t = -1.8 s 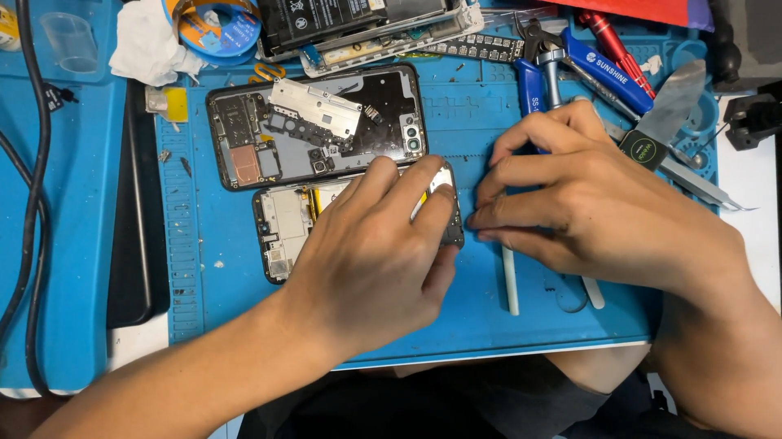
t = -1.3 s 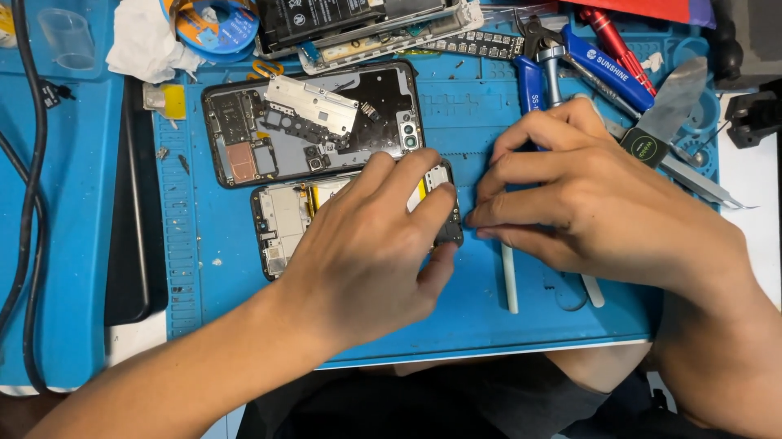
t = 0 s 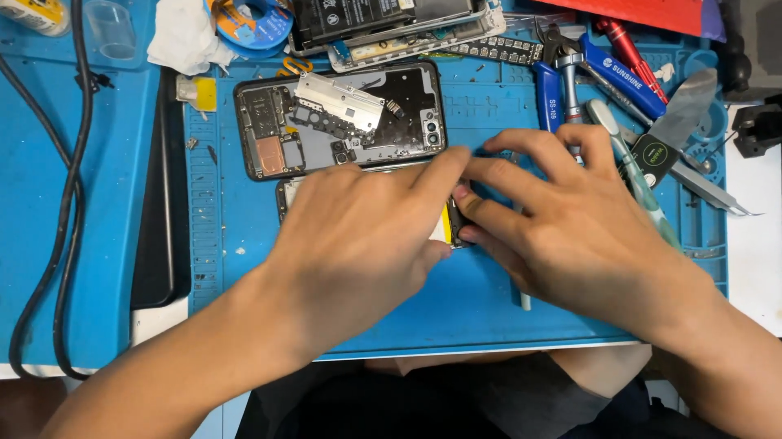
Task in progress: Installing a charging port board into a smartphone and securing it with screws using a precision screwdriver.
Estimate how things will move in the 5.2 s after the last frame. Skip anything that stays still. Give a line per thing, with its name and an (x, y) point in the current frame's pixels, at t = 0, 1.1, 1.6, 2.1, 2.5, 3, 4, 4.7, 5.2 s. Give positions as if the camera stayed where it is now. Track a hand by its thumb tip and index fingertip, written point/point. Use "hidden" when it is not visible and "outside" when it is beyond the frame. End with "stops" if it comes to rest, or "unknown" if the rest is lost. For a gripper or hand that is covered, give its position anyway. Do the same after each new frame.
opened smartphone with white and yellow battery: (374, 213) (374, 211) (377, 209) (380, 209) (377, 211) (374, 216) (381, 150) (388, 204) (374, 221)
left hand: (437, 250)/(452, 153) (445, 344)/(445, 187) (449, 330)/(440, 193) (453, 238)/(435, 220) (451, 237)/(446, 192) (418, 130)/(387, 80) (340, 44)/(283, 7) (303, 63)/(227, 6) (324, 51)/outside
right hand: (466, 223)/(465, 199) (460, 239)/(458, 192) (469, 233)/(448, 176) (474, 159)/(475, 154) (460, 174)/(463, 170) (461, 258)/(463, 208) (491, 130)/(473, 110) (483, 250)/(473, 216) (471, 259)/(459, 242)

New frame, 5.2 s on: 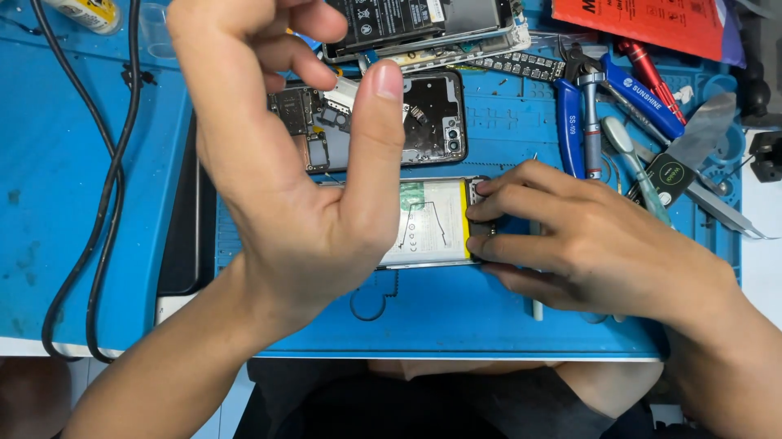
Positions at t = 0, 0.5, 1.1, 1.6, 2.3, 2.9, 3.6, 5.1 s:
blue-grey precision screwdriver: (593, 134) (593, 134) (593, 134) (593, 134) (593, 134) (593, 134) (609, 138) (700, 200)
left hand: (378, 65)/outside (409, 107)/(414, 103) (422, 111)/(432, 87) (427, 112)/(438, 95) (447, 125)/(449, 125) (452, 138)/(440, 146) (462, 128)/(450, 130) (497, 230)/(510, 176)
right hand: (490, 267)/(479, 250) (530, 168)/(528, 152) (562, 137)/(558, 127) (481, 256)/(484, 205) (550, 143)/(557, 130) (618, 117)/(617, 120) (593, 150)/(602, 106) (605, 230)/outside

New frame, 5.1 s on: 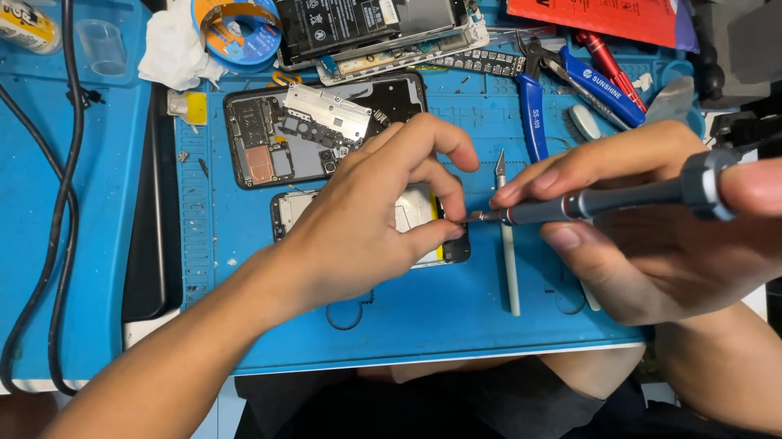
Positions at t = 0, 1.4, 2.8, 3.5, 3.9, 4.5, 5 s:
blue-grey precision screwdriver: hidden (488, 253) (507, 295) (515, 279) (515, 268) (515, 296) (526, 292)
left hand: (461, 230)/(467, 175) (437, 247)/(470, 207) (440, 250)/(464, 214) (438, 250)/(464, 214) (437, 245)/(464, 214) (440, 249)/(463, 216) (455, 254)/(463, 218)
right hand: (561, 224)/(705, 165) (507, 277)/(533, 230) (460, 325)/(560, 308) (539, 303)/(515, 275) (499, 295)/(491, 264) (553, 303)/(507, 277) (532, 276)/(522, 278)

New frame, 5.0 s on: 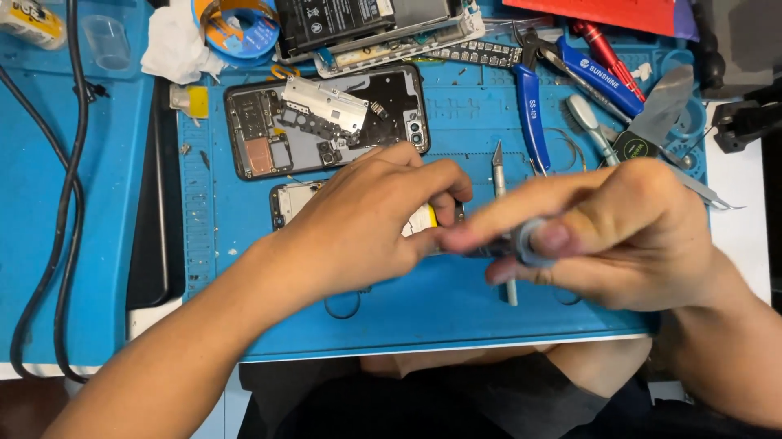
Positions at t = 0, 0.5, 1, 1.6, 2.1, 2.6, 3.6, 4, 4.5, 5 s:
blue-grey precision screwdriver: (501, 246) (591, 161) (587, 85) (514, 109) (530, 108) (547, 114) (561, 118) (550, 151) (535, 170) (533, 137)
left hand: (453, 243)/(461, 207) (396, 116)/(397, 114) (411, 150)/(416, 140) (406, 158)/(405, 146) (399, 161)/(406, 136) (436, 177)/(422, 149) (433, 165)/(418, 161) (438, 167)/(425, 162) (429, 157)/(435, 146) (425, 167)/(423, 157)
right hand: (526, 260)/(515, 260) (558, 205)/(678, 92) (556, 97)/(692, 39) (492, 118)/(596, 89) (517, 121)/(626, 80) (538, 126)/(664, 80) (546, 128)/(675, 83) (509, 158)/(631, 109) (500, 195)/(601, 123) (514, 151)/(620, 102)

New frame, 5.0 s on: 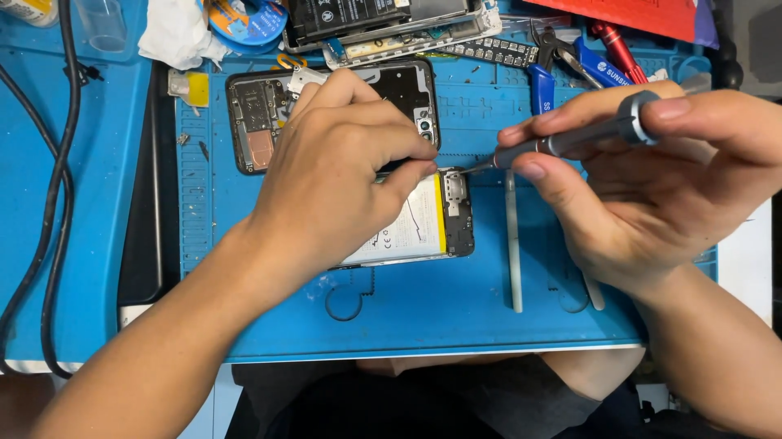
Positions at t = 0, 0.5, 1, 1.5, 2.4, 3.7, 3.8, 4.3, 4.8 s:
opened smartphone with white and yellow battery: (374, 219) (375, 219) (375, 218) (374, 219) (373, 217) (374, 236) stops
blue-grey precision screwdriver: (556, 144) (535, 143) (511, 136) (516, 126) (513, 130) (515, 166) (519, 157) (597, 177) (597, 181)
left hand: (435, 168)/(432, 157) (436, 176)/(437, 167) (438, 180)/(440, 173) (435, 179)/(438, 174) (435, 184)/(433, 181) (424, 196)/(429, 205) (426, 199)/(424, 209) (461, 210)/(444, 199) (466, 210)/(446, 201)
right hand: (532, 157)/(658, 112) (507, 148)/(625, 107) (522, 147)/(581, 101) (535, 145)/(609, 95) (538, 147)/(604, 94) (483, 212)/(585, 132) (492, 183)/(600, 117) (548, 182)/(611, 147) (548, 183)/(631, 149)

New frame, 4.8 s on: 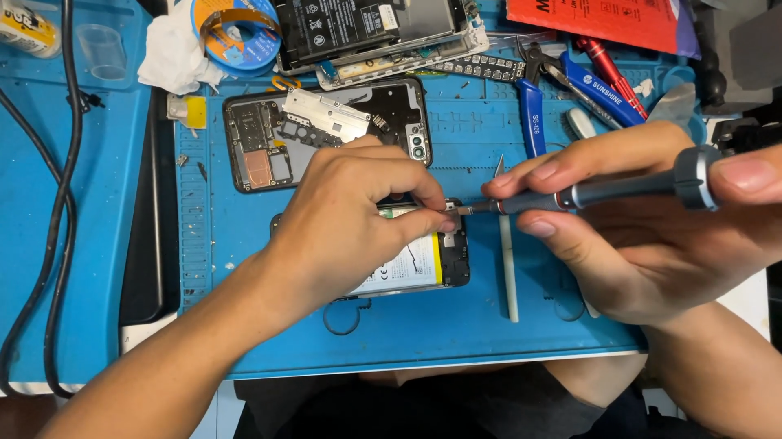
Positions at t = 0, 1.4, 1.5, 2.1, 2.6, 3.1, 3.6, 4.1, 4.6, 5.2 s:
blue-grey precision screwdriver: (580, 196) (541, 183) (533, 182) (527, 184) (536, 174) (529, 169) (530, 173) (523, 201) (525, 177) (531, 168)
left hand: (458, 223)/(439, 215) (445, 209)/(461, 202) (442, 208)/(459, 198) (442, 210)/(455, 198) (444, 210)/(454, 201) (444, 210)/(454, 196) (443, 210)/(453, 198) (442, 209)/(452, 203) (443, 209)/(452, 202) (445, 212)/(444, 202)
right hand: (534, 199)/(610, 166) (490, 204)/(564, 160) (489, 205)/(592, 154) (475, 206)/(583, 157) (484, 195)/(602, 148) (541, 206)/(603, 134) (536, 207)/(601, 128) (506, 216)/(553, 197) (493, 215)/(592, 137) (507, 205)/(611, 118)

